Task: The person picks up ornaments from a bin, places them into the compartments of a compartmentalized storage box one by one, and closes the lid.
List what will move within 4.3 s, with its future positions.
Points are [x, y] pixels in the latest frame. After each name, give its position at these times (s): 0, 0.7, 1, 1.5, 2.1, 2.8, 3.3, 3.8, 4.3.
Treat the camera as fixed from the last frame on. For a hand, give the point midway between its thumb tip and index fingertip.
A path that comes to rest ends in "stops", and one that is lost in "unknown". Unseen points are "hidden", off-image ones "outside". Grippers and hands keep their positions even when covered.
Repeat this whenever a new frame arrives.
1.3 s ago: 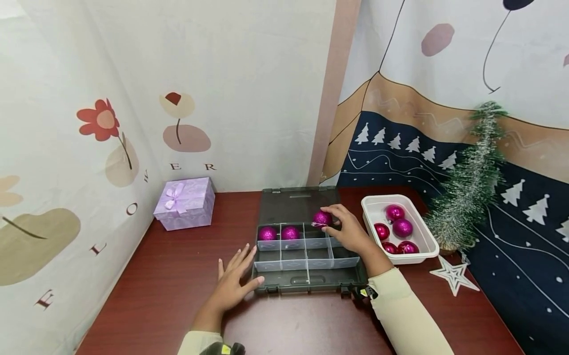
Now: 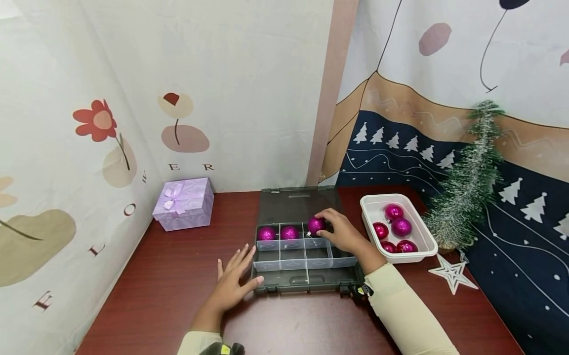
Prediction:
right hand: [308, 225] [308, 229] [308, 229] [311, 226] [324, 222] [345, 219] [357, 221] [372, 220] [379, 220]

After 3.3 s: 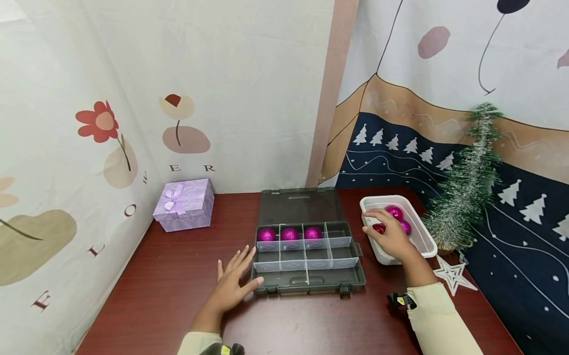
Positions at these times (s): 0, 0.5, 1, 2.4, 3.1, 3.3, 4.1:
purple glitter ball ornament: [404, 228] [404, 228] [404, 228] [399, 225] [397, 226] [397, 225] [399, 216]
right hand: [357, 222] [371, 221] [378, 221] [383, 223] [384, 228] [386, 227] [391, 213]

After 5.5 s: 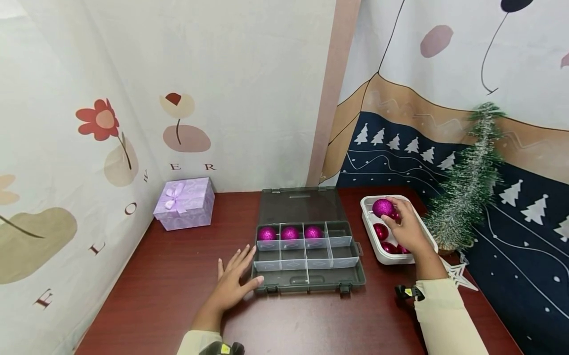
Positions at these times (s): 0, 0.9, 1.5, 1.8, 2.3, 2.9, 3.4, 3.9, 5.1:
purple glitter ball ornament: [382, 208] [361, 214] [350, 217] [345, 220] [340, 225] [338, 228] stops
right hand: [378, 207] [356, 213] [345, 216] [340, 219] [334, 223] [332, 227] [335, 225] [347, 218] [373, 224]

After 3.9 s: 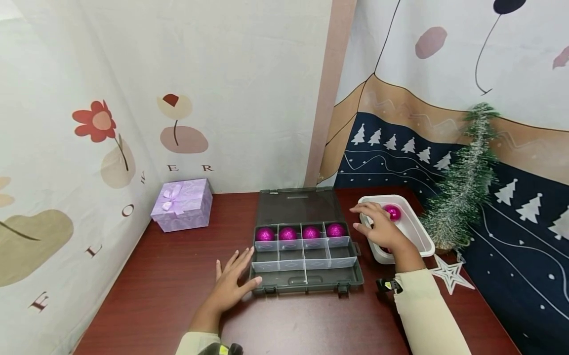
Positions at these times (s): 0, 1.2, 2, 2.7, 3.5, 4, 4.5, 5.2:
shiny magenta ball ornament: [378, 232] [378, 232] [378, 230] [381, 226] [385, 218] [386, 212] [382, 210] [370, 207]
right hand: [345, 218] [370, 224] [368, 231] [372, 224] [375, 219] [379, 210] [378, 208] [366, 208]

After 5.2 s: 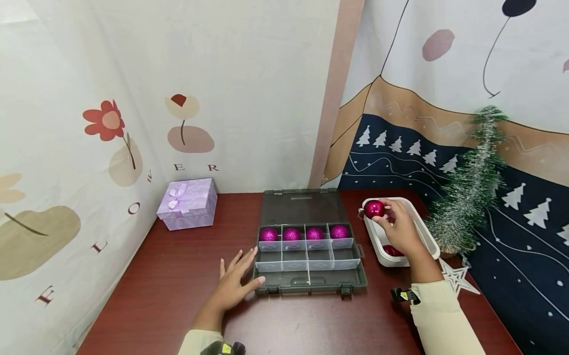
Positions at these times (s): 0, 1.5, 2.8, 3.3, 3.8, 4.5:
shiny magenta ball ornament: [374, 209] [320, 222] [280, 235] [272, 241] [271, 246] [270, 251]
right hand: [370, 210] [313, 223] [272, 236] [265, 241] [263, 246] [262, 251]

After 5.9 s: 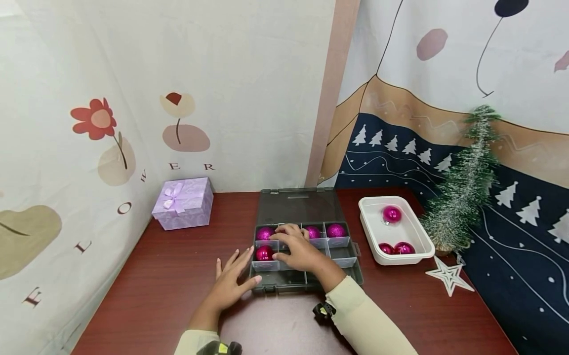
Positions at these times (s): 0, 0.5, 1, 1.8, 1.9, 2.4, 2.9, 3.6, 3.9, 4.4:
right hand: [262, 248] [281, 237] [303, 228] [341, 228] [347, 227] [373, 225] [376, 231] [377, 243] [377, 248] [378, 243]

